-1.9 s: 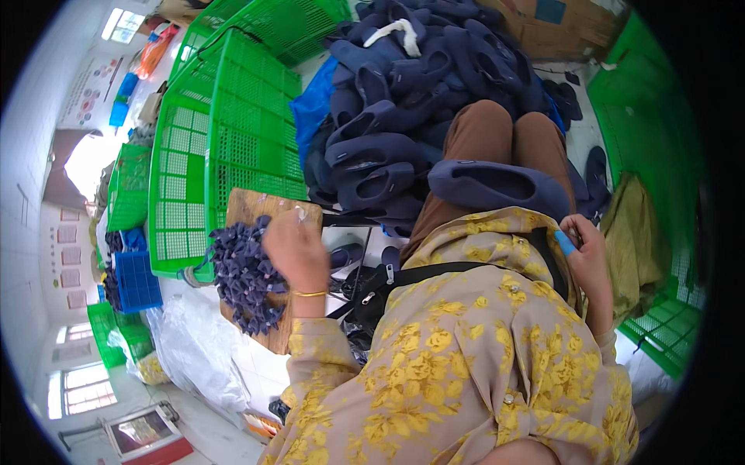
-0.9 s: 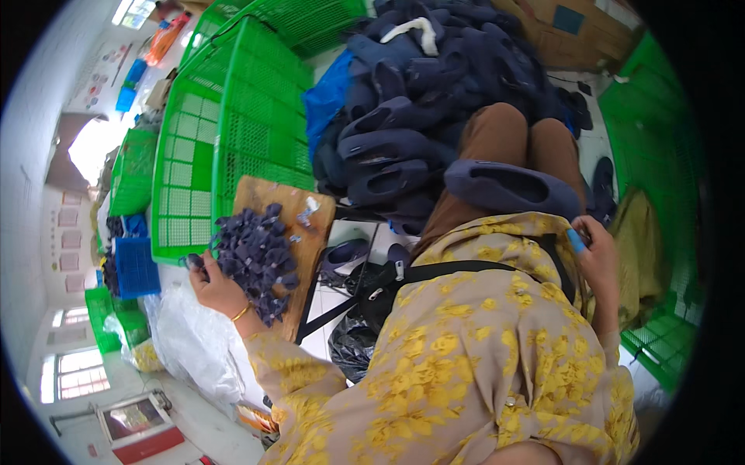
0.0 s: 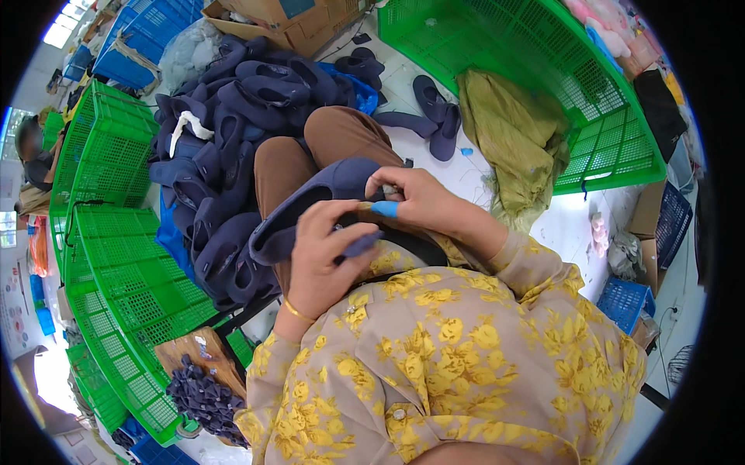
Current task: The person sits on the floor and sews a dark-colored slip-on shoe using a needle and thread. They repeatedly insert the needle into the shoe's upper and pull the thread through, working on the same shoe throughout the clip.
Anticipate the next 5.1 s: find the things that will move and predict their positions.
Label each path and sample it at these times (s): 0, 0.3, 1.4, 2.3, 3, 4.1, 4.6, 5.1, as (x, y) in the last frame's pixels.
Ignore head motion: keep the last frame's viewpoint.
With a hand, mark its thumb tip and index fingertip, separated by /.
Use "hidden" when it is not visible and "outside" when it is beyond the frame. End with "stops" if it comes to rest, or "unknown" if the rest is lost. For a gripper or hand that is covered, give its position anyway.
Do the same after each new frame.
navy fabric bow: (359, 244) (293, 226) (320, 222) (322, 238) (329, 247) (346, 273) (353, 282) (353, 276)
black thread snips: (391, 192) (401, 183) (369, 209) (369, 202) (383, 199) (382, 244) (387, 244) (388, 246)
left hand: (361, 248)/(371, 225) (298, 229)/(307, 221) (257, 224)/(297, 212) (325, 251)/(318, 230) (326, 258)/(319, 240) (338, 281)/(337, 270) (351, 290)/(347, 277) (350, 282)/(346, 269)
right hand: (379, 209)/(377, 199) (377, 202)/(376, 196) (347, 232)/(342, 221) (345, 235)/(339, 216) (371, 228)/(355, 216) (392, 257)/(355, 260) (397, 269)/(358, 274) (397, 262)/(360, 263)

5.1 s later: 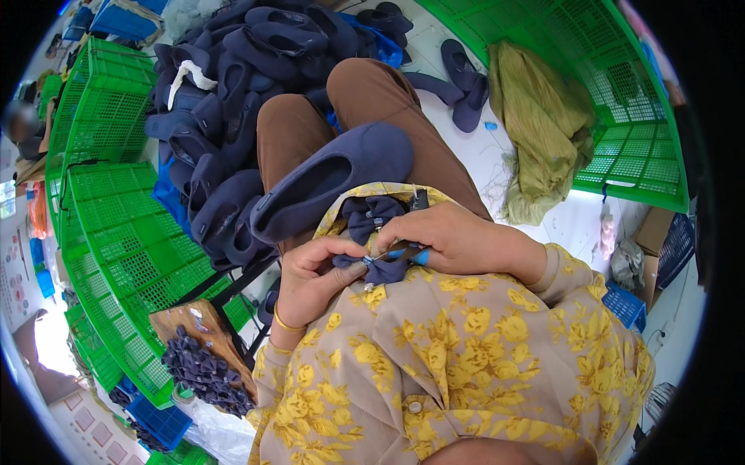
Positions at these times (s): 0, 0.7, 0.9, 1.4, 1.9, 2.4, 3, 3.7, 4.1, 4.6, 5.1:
navy slip-on shoe: (329, 178) (329, 178) (329, 178) (329, 178) (329, 178) (329, 178) (343, 158) (327, 172) (328, 173) (325, 170) (324, 167)
navy fabric bow: (369, 263) (372, 250) (353, 243) (364, 242) (371, 226) (308, 183) (368, 157) (358, 155) (357, 162) (354, 162) (354, 167)
black thread snips: (412, 232) (414, 198) (390, 227) (402, 229) (450, 196) hidden (404, 156) (393, 154) (391, 164) (384, 166) (379, 174)
left hand: (365, 268)/(361, 254) (364, 254)/(362, 244) (362, 245)/(361, 231) (368, 242)/(368, 230) (362, 233)/(361, 224) (300, 189)/(303, 185) (339, 156)/(348, 162) (333, 168)/(342, 162) (337, 168)/(347, 169) (333, 167)/(340, 168) (347, 156)/(340, 174)
right hand: (419, 250)/(379, 250) (396, 234)/(383, 220) (386, 243)/(369, 231) (394, 234)/(377, 232) (412, 208)/(402, 184) unknown

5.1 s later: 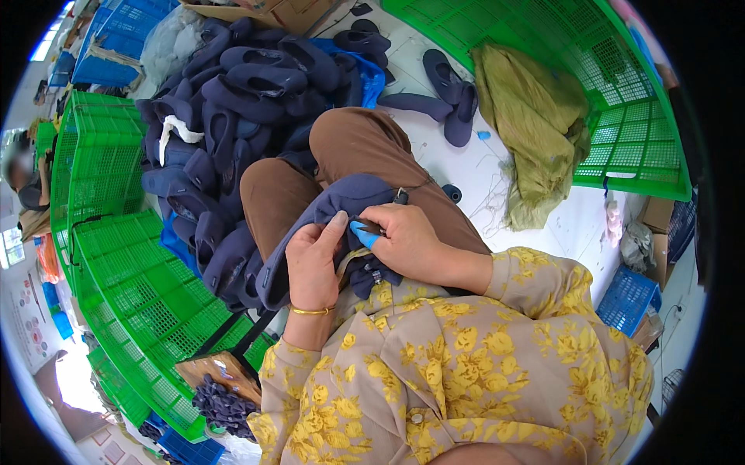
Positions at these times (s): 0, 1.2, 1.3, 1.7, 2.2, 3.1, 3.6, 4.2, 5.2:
navy slip-on shoe: (320, 217) (319, 216) (320, 215) (317, 217) (314, 219) (314, 218) (314, 220) (319, 219) (335, 210)
navy fabric bow: (347, 224) (346, 228) (347, 229) (345, 229) (344, 230) (343, 230) (345, 230) (349, 230) (388, 210)
black thread snips: (372, 227) (394, 226) (391, 230) (382, 235) (373, 230) (371, 230) (384, 210) (403, 134) (537, 133)
needle with dark thread: hidden (371, 220) hidden hidden hidden hidden hidden (365, 160) (495, 140)
left hand: (339, 216)/(335, 234) (339, 222)/(340, 229) (336, 225)/(335, 232) (336, 225)/(337, 225) (336, 231)/(343, 220) (328, 230)/(337, 227) (340, 231)/(346, 220) (345, 234)/(355, 226) (355, 220)/(341, 222)
right hand: (372, 237)/(366, 229) (385, 233)/(383, 223) (379, 240)/(372, 231) (375, 244)/(364, 236) (369, 237)/(357, 226) (369, 238)/(360, 224) (359, 220)/(352, 198) (368, 147)/(367, 136) (514, 134)/(507, 135)

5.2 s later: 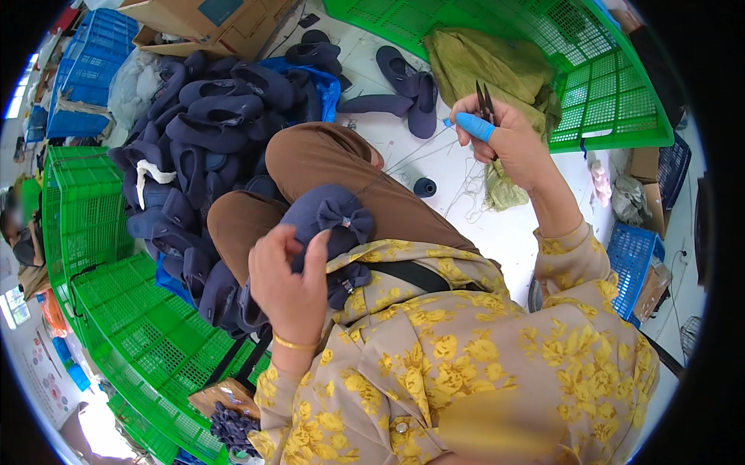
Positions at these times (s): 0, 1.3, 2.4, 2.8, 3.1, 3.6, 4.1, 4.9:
navy fabric bow: (345, 221) (303, 253) (313, 241) (319, 232) (320, 235) stops
black thread snips: (487, 110) (392, 191) hidden hidden (346, 232) (342, 233) (348, 233) (341, 233)
needle with dark thread: (442, 128) (372, 190) hidden hidden hidden hidden hidden hidden
left hand: (315, 237)/(301, 241) (282, 243)/(277, 239) (293, 228)/(288, 226) (299, 224)/(296, 222) (299, 227)/(292, 224) (315, 235)/(318, 243) (312, 240)/(315, 240) (318, 241)/(316, 243)
right hand: (461, 117)/(455, 120) (388, 195)/(387, 185) unknown

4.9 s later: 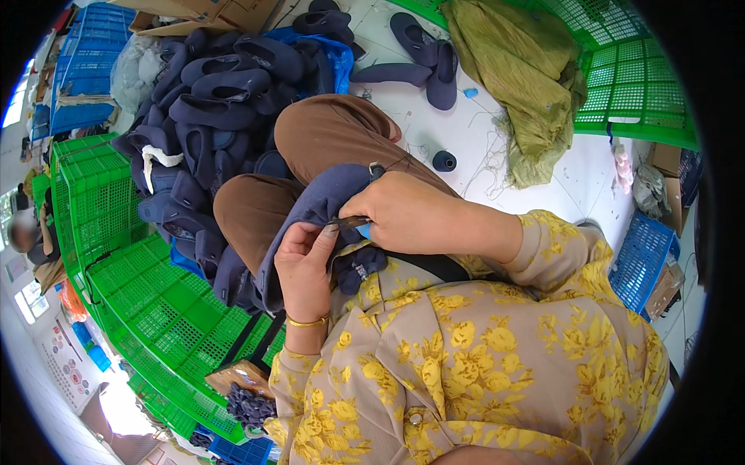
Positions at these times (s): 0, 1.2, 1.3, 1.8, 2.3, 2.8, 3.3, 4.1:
navy slip-on shoe: (309, 213) (299, 227) stops
navy fabric bow: (335, 226) (340, 222) (341, 223) (344, 215) (348, 213) (348, 214) (345, 208) (339, 212)
black thread snips: (355, 220) (374, 200) (375, 200) (378, 198) (383, 195) (380, 195) (377, 180) (360, 183)
left hand: (330, 228)/(328, 230) (342, 232)/(328, 232) (347, 231)/(334, 227) (343, 232)/(338, 220) (345, 235)/(341, 222) (343, 240)/(342, 222) (311, 243)/(311, 239) (317, 227)/(322, 223)
right hand: (375, 225)/(347, 222) (360, 217)/(353, 212) (359, 218)/(353, 213) (362, 217)/(355, 213) (400, 206)/(359, 215) (375, 214)/(359, 216) (364, 206)/(358, 208) (354, 201)/(354, 198)

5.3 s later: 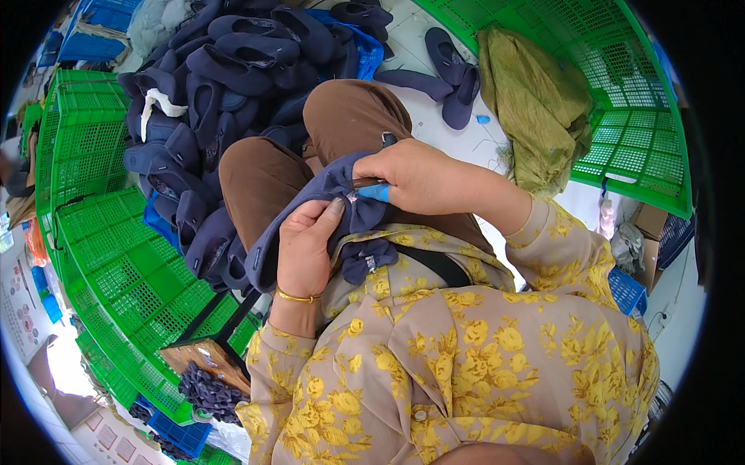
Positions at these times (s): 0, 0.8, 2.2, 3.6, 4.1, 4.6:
navy slip-on shoe: (305, 207) (289, 222) (256, 229) stops
navy fabric bow: (353, 200) hidden (293, 261) (299, 290) stops
black thread snips: (370, 181) (338, 205) hidden (327, 264) stops
left hand: (339, 203)/(349, 205) (341, 208)/(348, 200) (286, 271)/(272, 263) (297, 297)/(289, 298) (299, 296)/(292, 297) (298, 295)/(293, 293)
right hand: (372, 188)/(364, 183) (359, 203)/(340, 195) unknown

